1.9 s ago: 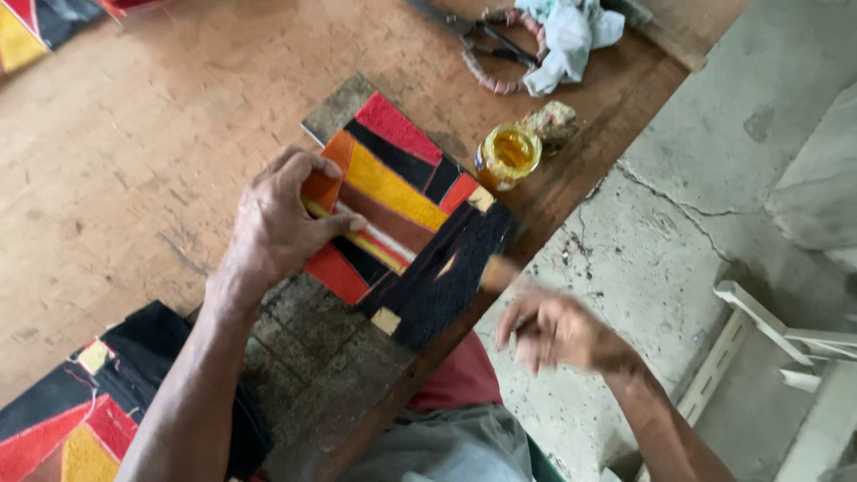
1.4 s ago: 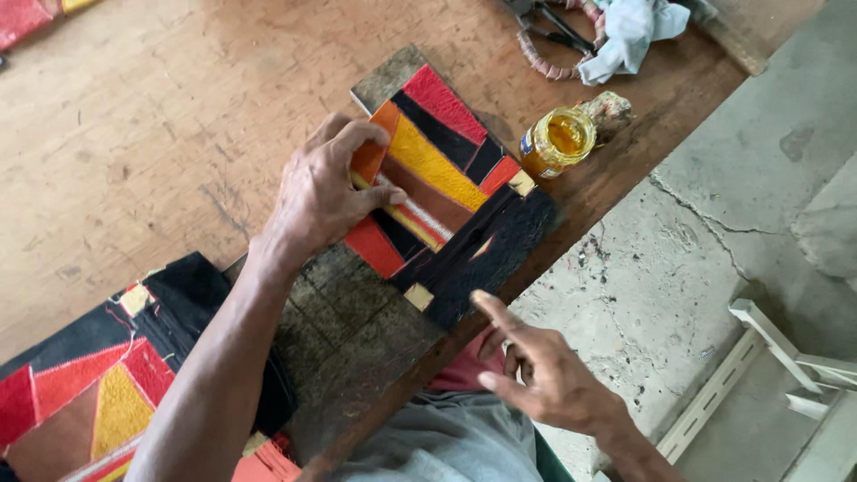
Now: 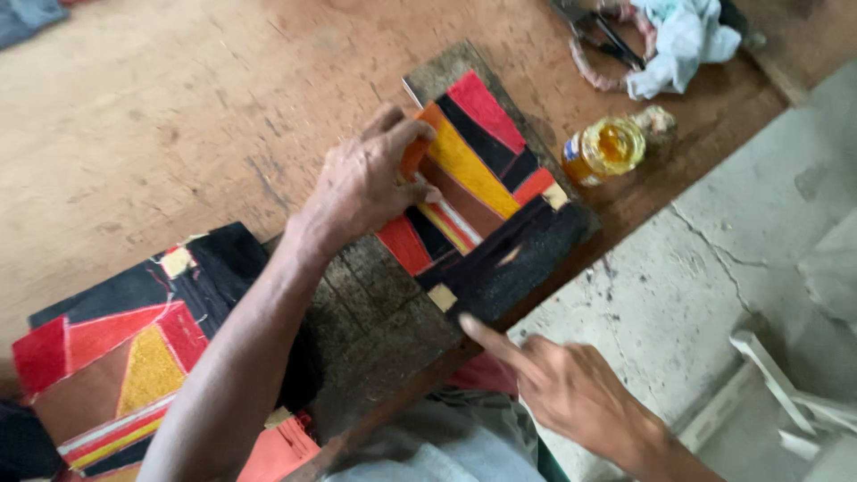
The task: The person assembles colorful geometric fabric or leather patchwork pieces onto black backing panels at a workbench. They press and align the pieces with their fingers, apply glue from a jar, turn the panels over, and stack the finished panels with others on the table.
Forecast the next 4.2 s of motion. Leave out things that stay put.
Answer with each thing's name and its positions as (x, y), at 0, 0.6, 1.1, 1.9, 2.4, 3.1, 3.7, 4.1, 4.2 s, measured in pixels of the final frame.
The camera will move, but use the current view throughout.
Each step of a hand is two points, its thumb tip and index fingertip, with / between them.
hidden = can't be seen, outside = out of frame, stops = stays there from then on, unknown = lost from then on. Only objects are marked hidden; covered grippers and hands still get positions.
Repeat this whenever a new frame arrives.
patchwork leather panel with long yellow wedge: (466, 204) (466, 203) (468, 201) (469, 204) (444, 225) (454, 212) (459, 227) stops
left hand: (435, 198)/(426, 134) (434, 198)/(428, 134) (435, 201)/(428, 134) (435, 199)/(428, 141) (394, 196)/(410, 186) (410, 255)/(418, 218) (406, 279)/(421, 237) (429, 283)/(423, 238) (428, 283)/(424, 237)
right hand: (523, 364)/(475, 302) (555, 340)/(537, 303) (530, 361)/(484, 314) (582, 299)/(561, 224) (639, 238)/(643, 176) (618, 199)/(606, 158) (653, 334)/(657, 226) (566, 353)/(545, 279) (560, 352)/(543, 281)

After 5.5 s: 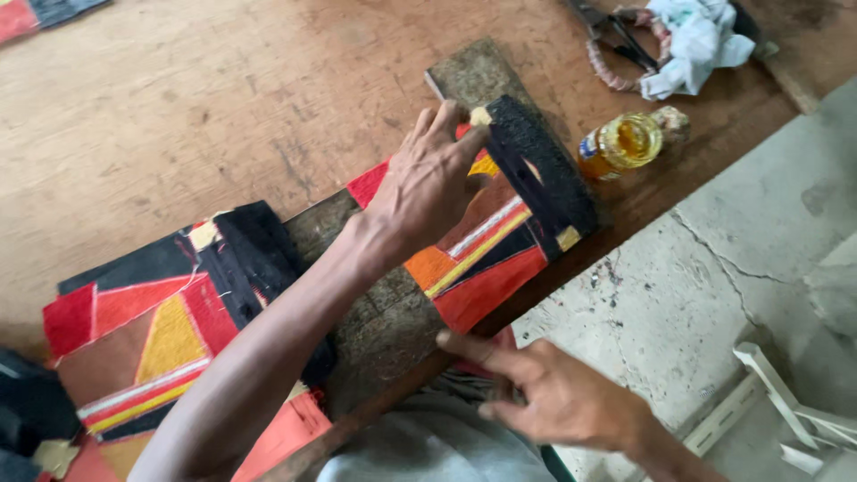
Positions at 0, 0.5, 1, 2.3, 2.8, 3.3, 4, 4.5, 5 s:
left hand: (483, 182)/(479, 130) (503, 197)/(489, 120) stops
right hand: (503, 379)/(477, 320) (539, 350)/(503, 282) (523, 359)/(471, 298) (601, 297)/(585, 244) (626, 202)/(619, 166) (679, 256)/(695, 168) (554, 316)/(550, 250) (580, 297)/(569, 230) (518, 353)/(497, 277)

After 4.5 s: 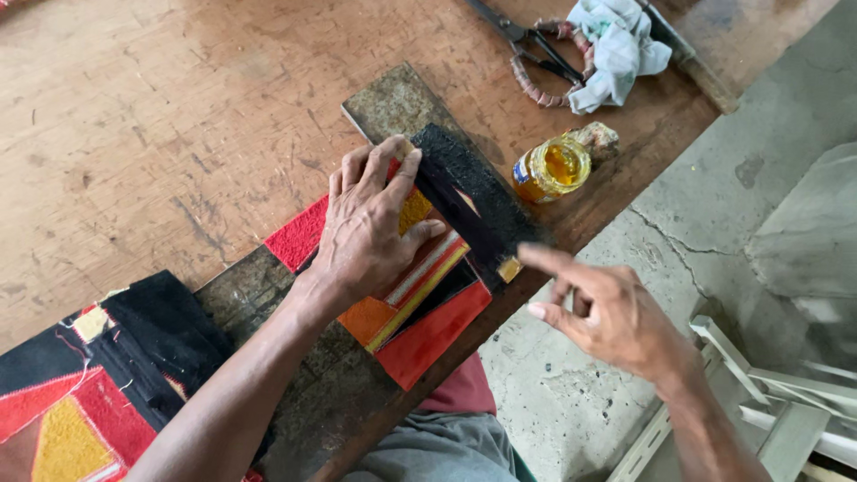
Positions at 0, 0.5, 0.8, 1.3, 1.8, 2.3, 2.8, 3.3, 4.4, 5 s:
patchwork leather panel with long yellow wedge: (406, 254) (409, 252) (407, 252) (410, 248) (377, 208) (395, 234) (405, 247) (409, 244) stops
left hand: (443, 231)/(415, 151) (443, 231)/(413, 149) (442, 230)/(390, 146) (435, 230)/(394, 159) (321, 218)/(303, 148) (343, 289)/(342, 245) (351, 295)/(355, 249) (370, 298)/(359, 236) (374, 293)/(354, 226) (374, 291)/(353, 225)
right hand: (527, 321)/(511, 252) (473, 386)/(444, 309) (468, 414)/(418, 365) (535, 338)/(508, 278) (601, 247)/(596, 182) (556, 220)/(560, 192) (651, 229)/(668, 182) (528, 378)/(511, 284) (491, 348)/(475, 270) (478, 395)/(424, 339)

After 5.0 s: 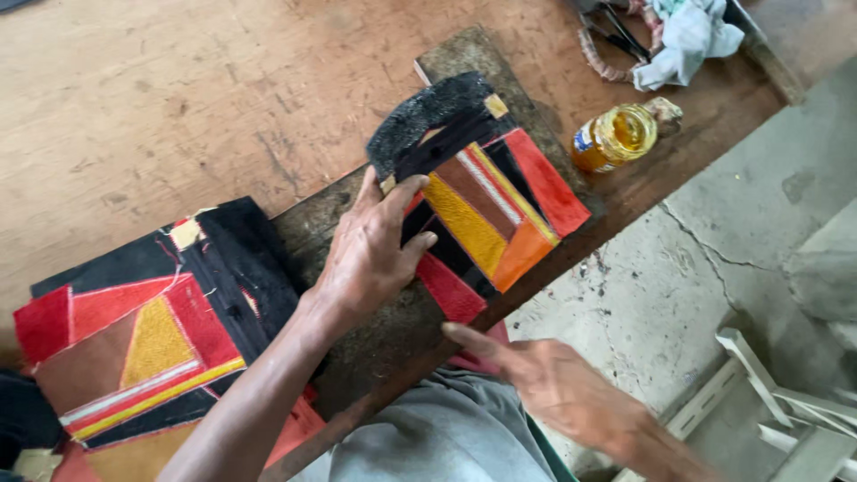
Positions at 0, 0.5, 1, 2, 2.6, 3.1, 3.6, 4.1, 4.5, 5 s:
patchwork leather panel with long yellow wedge: (469, 194) (471, 196) (468, 198) (469, 201) (446, 176) (466, 206) (464, 212) (468, 212) (467, 210) (473, 206)
left hand: (430, 242)/(418, 176) (429, 240)/(416, 175) (427, 244)/(419, 181) (442, 155)/(425, 94) (375, 159)/(363, 121) (423, 257)/(402, 204) (423, 269)/(398, 224) (424, 270)/(399, 221) (424, 270)/(400, 218) (429, 222)/(416, 171)
right hand: (515, 352)/(470, 293) (513, 346)/(472, 300) (547, 312)/(517, 243) (630, 205)/(628, 146) (636, 185)/(637, 136) (651, 311)/(676, 207) (524, 387)/(503, 326) (500, 365)/(469, 316) (515, 364)/(473, 315) (630, 210)/(626, 152)

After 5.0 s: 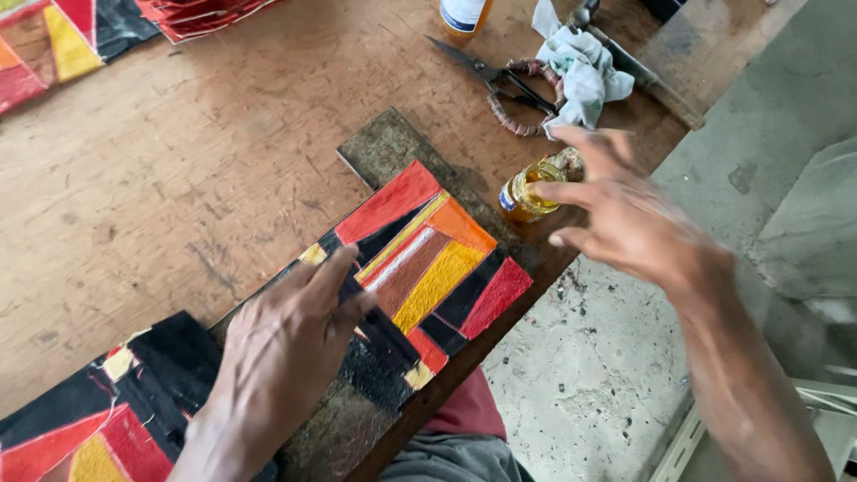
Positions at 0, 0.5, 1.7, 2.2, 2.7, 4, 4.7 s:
patchwork leather panel with long yellow wedge: (408, 281) (412, 282) (412, 280) (414, 275) (412, 292) (390, 290) (229, 158)
left hand: (366, 306)/(348, 256) (389, 268)/(348, 209) (390, 271)/(354, 222) (389, 272)/(353, 218) (352, 282)/(306, 217) (336, 360)/(304, 278) (170, 183)/(167, 164)
right hand: (562, 255)/(548, 201) (561, 242)/(548, 193) (467, 424)/(419, 344) (470, 431)/(420, 379) (455, 421)/(414, 356) (455, 414)/(434, 348) (415, 390)/(397, 336)

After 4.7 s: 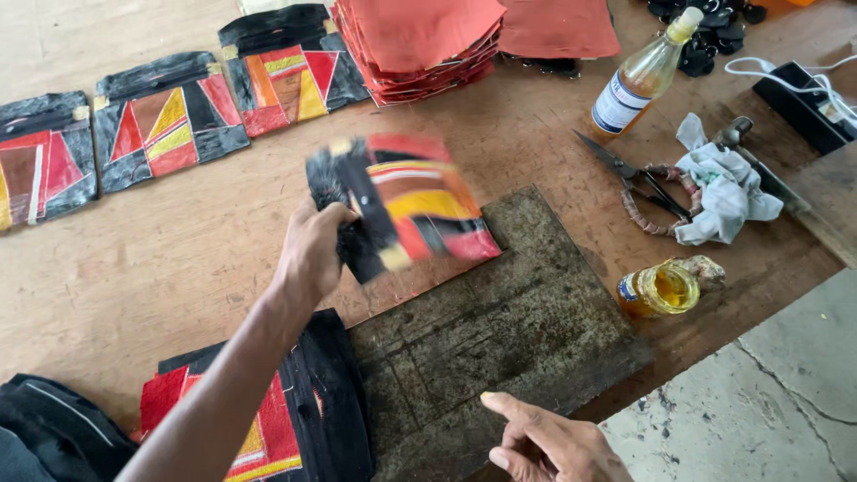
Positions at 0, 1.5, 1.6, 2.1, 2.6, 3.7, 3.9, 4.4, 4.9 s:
patchwork leather panel with long yellow wedge: (399, 204) (491, 142) stops
patchwork leather panel with yellow triangle: (257, 422) (257, 422) (257, 422) (257, 422) (291, 426) (541, 339) (553, 327) (540, 340) (532, 335)
left hand: (351, 213)/(353, 198) (450, 203)/(431, 157) (429, 231)/(418, 185) (309, 372)/(296, 310) (332, 350)/(331, 325) (483, 281)/(507, 241) (496, 292)/(522, 252) (495, 289)/(519, 266) (497, 310)/(506, 253)
right hand: (500, 455)/(495, 394) (503, 441)/(500, 386) (494, 437)/(490, 382) (500, 438)/(495, 385) (465, 418)/(500, 319) (677, 367)/(680, 303) (669, 358)/(668, 303) (675, 348)/(674, 302) outside

